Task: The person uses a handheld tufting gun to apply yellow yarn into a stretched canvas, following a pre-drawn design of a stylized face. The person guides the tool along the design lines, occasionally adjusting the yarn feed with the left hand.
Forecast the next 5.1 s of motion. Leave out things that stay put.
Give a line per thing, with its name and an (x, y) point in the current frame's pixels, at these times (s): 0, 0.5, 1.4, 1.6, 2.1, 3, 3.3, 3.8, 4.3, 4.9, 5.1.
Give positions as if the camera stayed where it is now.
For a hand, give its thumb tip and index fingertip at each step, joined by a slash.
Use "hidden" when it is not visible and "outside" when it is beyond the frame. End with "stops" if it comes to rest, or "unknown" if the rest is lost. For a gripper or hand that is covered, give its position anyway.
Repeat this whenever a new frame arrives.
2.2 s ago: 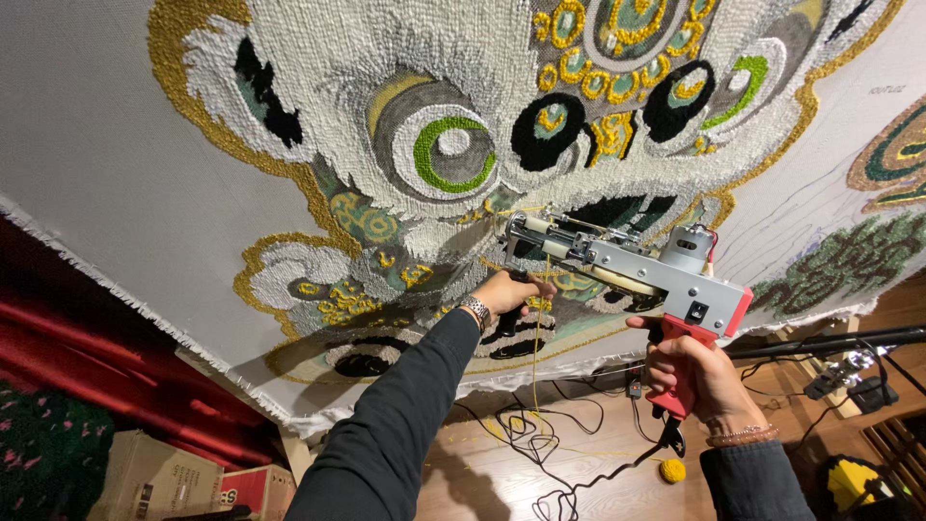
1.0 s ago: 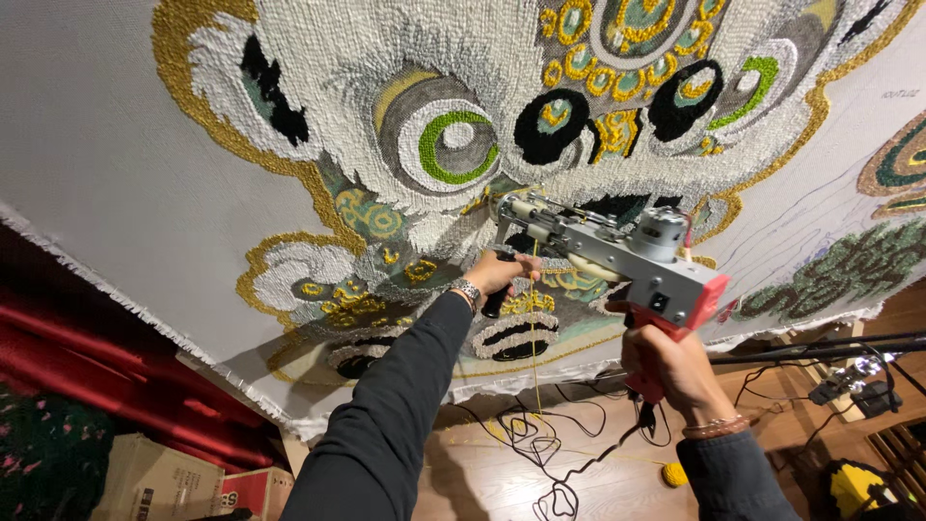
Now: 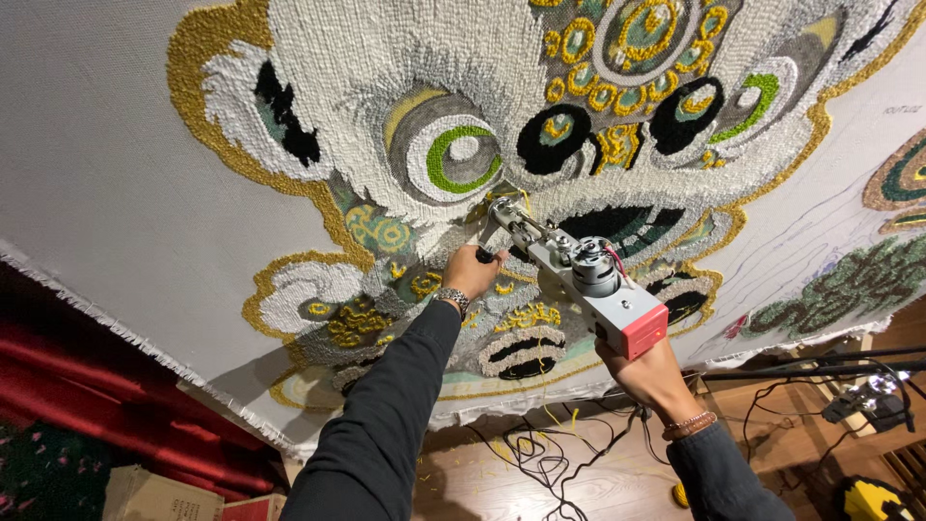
grey and red tufting gun: (590, 285) (597, 285) (597, 291) (600, 293) (663, 321) (656, 313) (657, 308) (633, 282) (622, 280) stops
left hand: (506, 255)/(487, 274) (507, 251)/(485, 266) (498, 255)/(485, 272) (502, 256)/(486, 274) (563, 298)/(569, 291) (548, 297)/(550, 304) (545, 296)/(547, 302) (541, 277)/(540, 284) (543, 271)/(539, 279) (536, 251)/(533, 261) (536, 249)/(533, 260)
right hand: (601, 345)/(606, 309) (595, 348)/(590, 340) (583, 356)/(565, 339) (586, 357)/(567, 339) (677, 398)/(641, 378) (660, 393)/(628, 366) (656, 384)/(624, 359) (639, 357)/(612, 335) (625, 347)/(602, 327) (611, 331)/(604, 327) (613, 334)/(604, 328)

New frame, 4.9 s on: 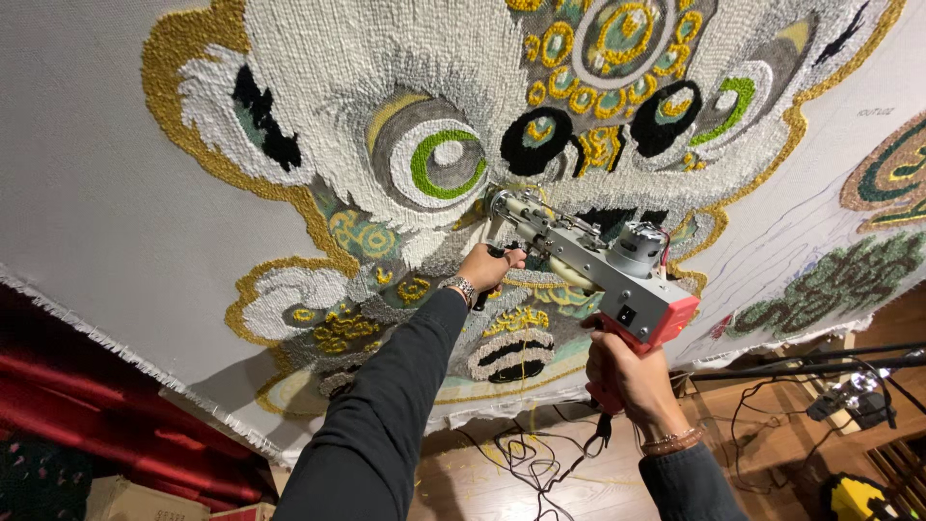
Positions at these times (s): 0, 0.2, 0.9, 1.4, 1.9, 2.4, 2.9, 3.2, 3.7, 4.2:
grey and red tufting gun: (602, 274) (605, 279) (641, 284) (673, 302) (654, 295) (637, 277) (613, 280) (612, 280) (618, 280) (645, 287)
left hand: (523, 255)/(520, 266) (523, 254)/(520, 264) (553, 273)/(553, 269) (570, 292)/(568, 294) (558, 295)/(555, 296) (544, 286)/(545, 287) (529, 263)/(530, 266) (523, 261)/(529, 262) (529, 258)/(528, 267) (560, 273)/(549, 257)
right hand: (598, 336)/(590, 332) (599, 339)/(591, 333) (653, 355)/(626, 339) (690, 379)/(655, 357) (668, 369)/(638, 353) (651, 353)/(622, 336) (619, 338)/(606, 335) (617, 339)/(605, 335) (618, 342)/(606, 334) (659, 355)/(651, 354)

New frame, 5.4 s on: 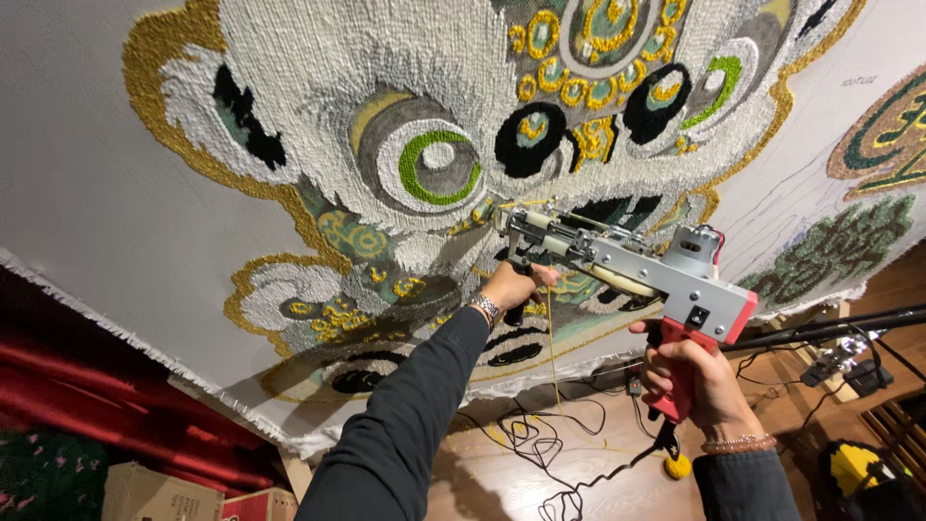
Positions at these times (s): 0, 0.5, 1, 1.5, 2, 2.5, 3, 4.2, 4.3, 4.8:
grey and red tufting gun: (647, 276) (636, 264) (600, 259) (602, 264) (664, 273) (680, 297) (622, 309) (642, 382) (654, 390) (645, 389)
left hand: (553, 275)/(555, 277) (549, 264)/(544, 266) (519, 242)/(516, 251) (522, 241)/(522, 246) (563, 266)/(564, 258) (575, 275)/(578, 276) (516, 304)/(513, 309) (530, 372)/(534, 371) (538, 376)/(540, 375) (535, 383)/(537, 385)
right hand: (667, 349)/(635, 329) (646, 331)/(619, 316) (600, 320)/(590, 314) (606, 324)/(594, 318) (681, 341)/(649, 318) (695, 361)/(659, 346) (670, 339)/(654, 343) (700, 424)/(683, 435) (706, 428)/(688, 439) (698, 421)/(678, 439)

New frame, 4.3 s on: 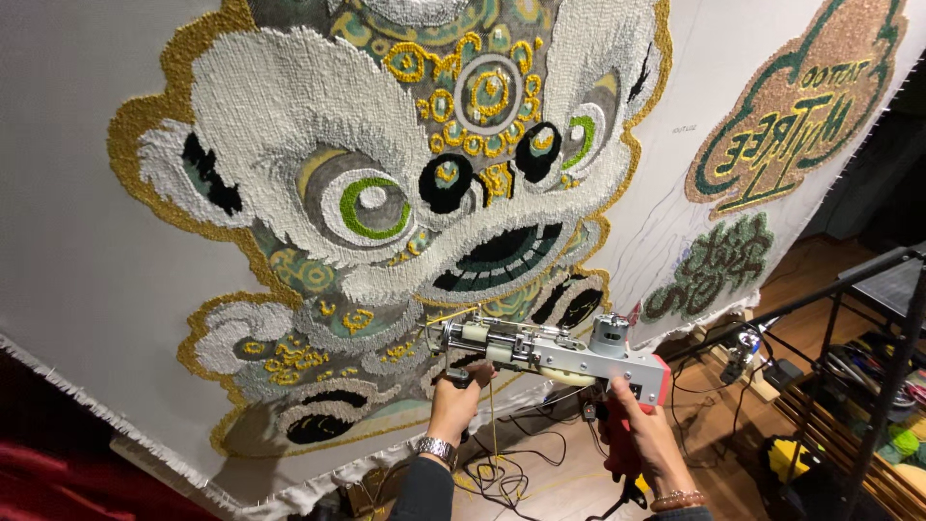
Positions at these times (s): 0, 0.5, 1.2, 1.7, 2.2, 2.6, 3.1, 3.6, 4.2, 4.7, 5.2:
grey and red tufting gun: (579, 362) (572, 361) (591, 352) (655, 344) (719, 328) (737, 325) (717, 313) (697, 309) (693, 308) (680, 307) (654, 295)
left hand: (489, 367)/(491, 369) (486, 371)/(489, 377) (506, 378)/(504, 384) (563, 375)/(563, 374) (632, 349)/(627, 357) (648, 332)/(643, 334) (641, 311)/(629, 322) (626, 305)/(609, 313) (620, 302)/(604, 309) (603, 298)/(590, 305) (558, 280)/(549, 279)
right hand: (617, 379)/(610, 396) (611, 376)/(603, 399) (635, 364)/(621, 391) (700, 357)/(684, 381) (763, 345)/(746, 360) (768, 361)/(742, 368) (731, 354)/(719, 351) (707, 346)/(698, 343) (699, 341)/(692, 339) (686, 336)/(685, 333) (659, 318)/(656, 315)

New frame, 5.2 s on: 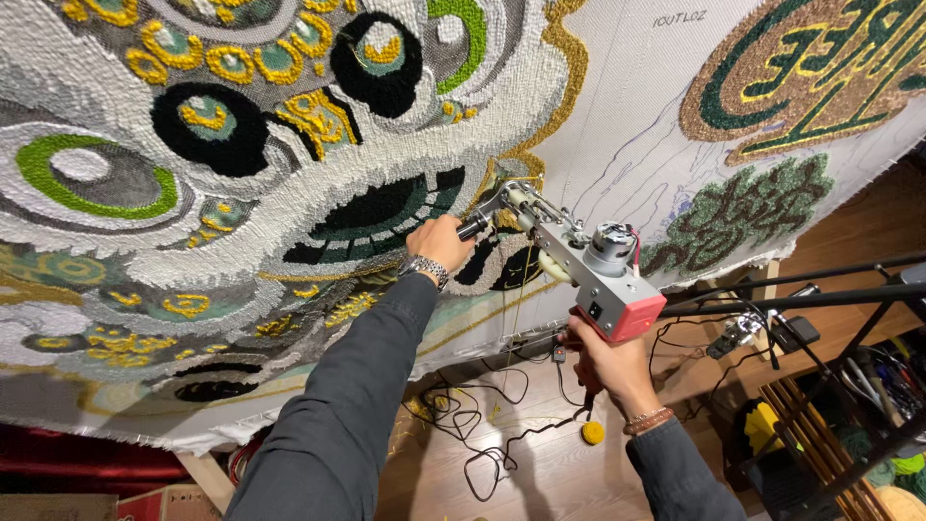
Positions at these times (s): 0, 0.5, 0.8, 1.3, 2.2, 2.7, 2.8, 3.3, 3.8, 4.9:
grey and red tufting gun: (590, 275) (588, 274) (590, 278) (635, 276) (666, 301) (649, 293) stops
left hand: (472, 240)/(462, 236) (465, 233)/(458, 226) (468, 228)/(461, 225) (547, 261)/(538, 241) (567, 281)/(569, 283) (545, 285)/(540, 291) (542, 287)/(537, 292) (533, 291)/(525, 286) (538, 295)/(532, 299) (538, 291)/(529, 292)
right hand: (578, 321)/(579, 312) (568, 325)/(564, 316) (570, 324)/(567, 323) (631, 340)/(619, 324) (671, 369)/(643, 352) (648, 358)/(625, 342) stops

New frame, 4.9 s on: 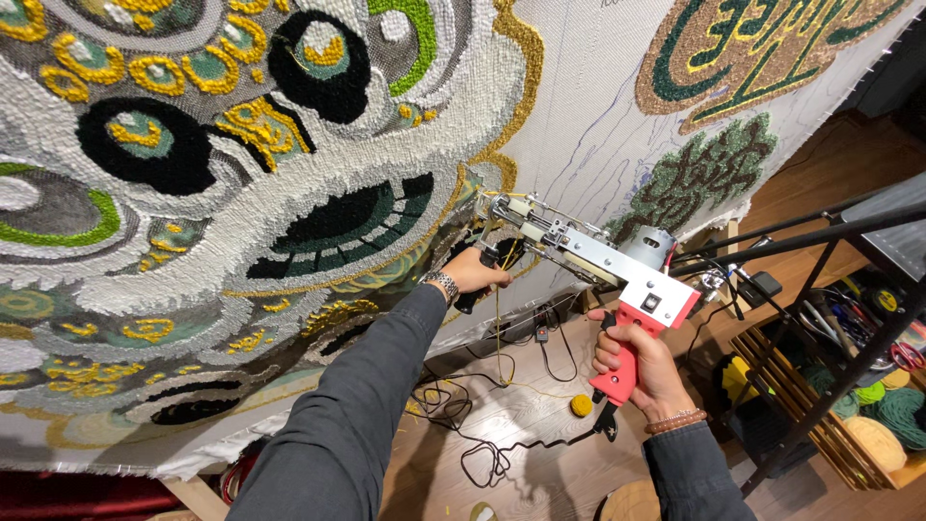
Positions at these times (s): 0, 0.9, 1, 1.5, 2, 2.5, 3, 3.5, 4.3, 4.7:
grey and red tufting gun: (612, 266) (554, 257) (554, 258) (554, 256) (557, 255) (595, 261) (643, 264) (640, 268) (622, 259) (618, 258)
left hand: (509, 278)/(501, 280) (438, 232)/(423, 226) (435, 228)/(421, 220) (434, 227)/(425, 225) (440, 228)/(429, 224) (502, 255)/(494, 244) (546, 253)/(533, 230) (545, 258)/(545, 262) (520, 268)/(520, 274) (517, 272)/(517, 278)
right hand: (614, 327)/(592, 315) (538, 308)/(529, 298) (536, 307)/(529, 301) (539, 308)/(532, 302) (543, 304)/(537, 300) (591, 320)/(579, 304) (653, 331)/(629, 315) (651, 332)/(625, 317) (631, 321)/(606, 309) (625, 321)/(601, 307)

